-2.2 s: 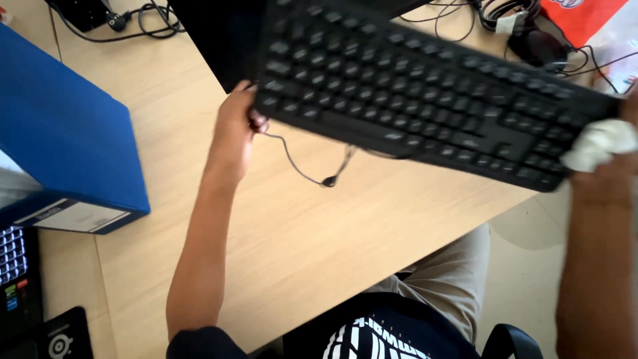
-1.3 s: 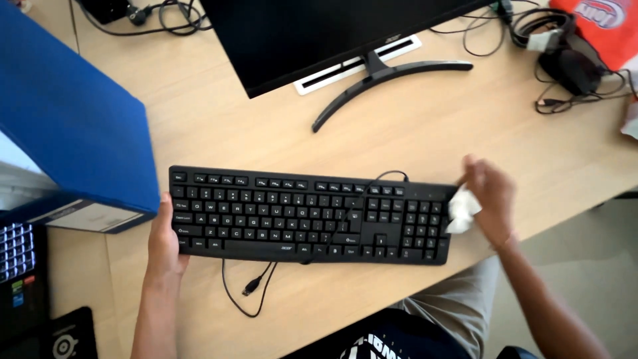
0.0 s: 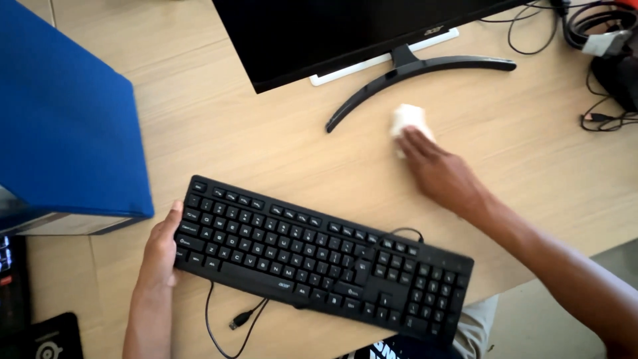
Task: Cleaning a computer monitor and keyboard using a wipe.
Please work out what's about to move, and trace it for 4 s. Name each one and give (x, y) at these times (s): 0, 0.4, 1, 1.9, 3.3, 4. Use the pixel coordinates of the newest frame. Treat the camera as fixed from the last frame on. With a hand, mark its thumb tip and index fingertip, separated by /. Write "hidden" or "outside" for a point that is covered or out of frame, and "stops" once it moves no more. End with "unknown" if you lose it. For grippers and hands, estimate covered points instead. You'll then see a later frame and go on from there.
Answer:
black wired keyboard: (321, 261) (320, 241) (337, 225) (351, 206) (341, 176) (347, 170)
crumpled white wipe: (411, 125) (366, 133) (511, 131) (546, 160) (625, 175) outside
black keyboard USB cable: (229, 339) (238, 322) (266, 306) (283, 285) (294, 262) (304, 256)
left hand: (174, 206)/(200, 211) (177, 203)/(200, 205) (203, 184)/(224, 184) (226, 171)/(242, 173) (227, 171)/(243, 164) (236, 162)/(254, 153)
right hand: (419, 163)/(403, 142) (408, 159)/(383, 141) (511, 161)/(501, 145) (565, 198)/(535, 169) (624, 215)/(636, 189) outside

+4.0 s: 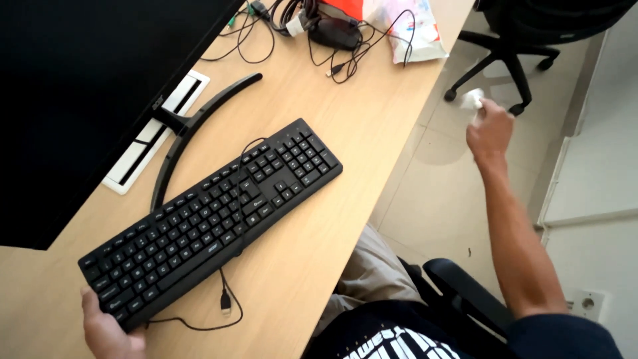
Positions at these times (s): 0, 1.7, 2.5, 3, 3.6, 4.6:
black wired keyboard: (212, 223) (269, 185) (261, 195) (254, 188) (221, 175) (220, 187)
crumpled white wipe: (473, 101) hidden (389, 210) (335, 257) (356, 223) (360, 258)
black keyboard USB cable: (217, 322) (260, 351) outside outside (230, 266) (306, 227)
left hand: (84, 291)/(104, 269) (153, 255)/(186, 262) (253, 280)/(208, 191) (243, 258)/(217, 168) (215, 242)/(190, 154) (209, 256)/(179, 180)

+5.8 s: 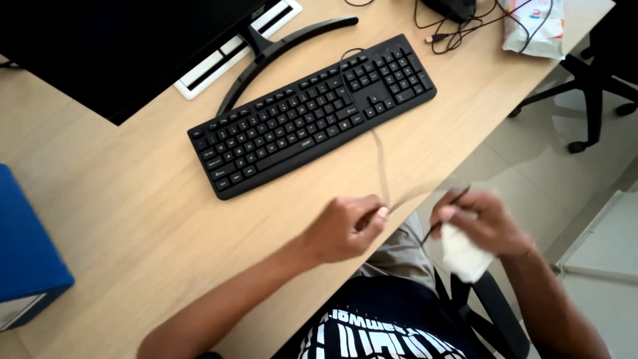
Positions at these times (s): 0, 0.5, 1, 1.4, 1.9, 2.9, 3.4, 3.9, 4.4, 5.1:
black wired keyboard: (313, 116) (313, 116) (313, 116) (313, 116) (313, 116) (335, 142) (345, 152) (357, 121) (337, 135) (357, 135)
crumpled white wipe: (465, 253) (480, 242) (557, 231) (568, 3) outside (472, 135) (472, 128) (491, 119) (471, 148) (353, 190)
black keyboard USB cable: (399, 201) (454, 151) (476, 69) outside outside (410, 27) stops
left hand: (383, 215)/(382, 218) (468, 174)/(469, 191) outside (384, 18)/(375, 8) (339, 77)/(327, 65) (313, 104)/(319, 99) (327, 109)/(330, 104) (272, 81)/(278, 100) (199, 168)/(228, 189) (222, 174)/(211, 163)
right hand: (442, 218)/(435, 226) (481, 207)/(456, 204) (536, 188)/(519, 182) outside outside (460, 95)/(455, 102) (457, 91)/(450, 103) (511, 82)/(489, 94) (490, 145)/(484, 140) (344, 209)/(344, 180)

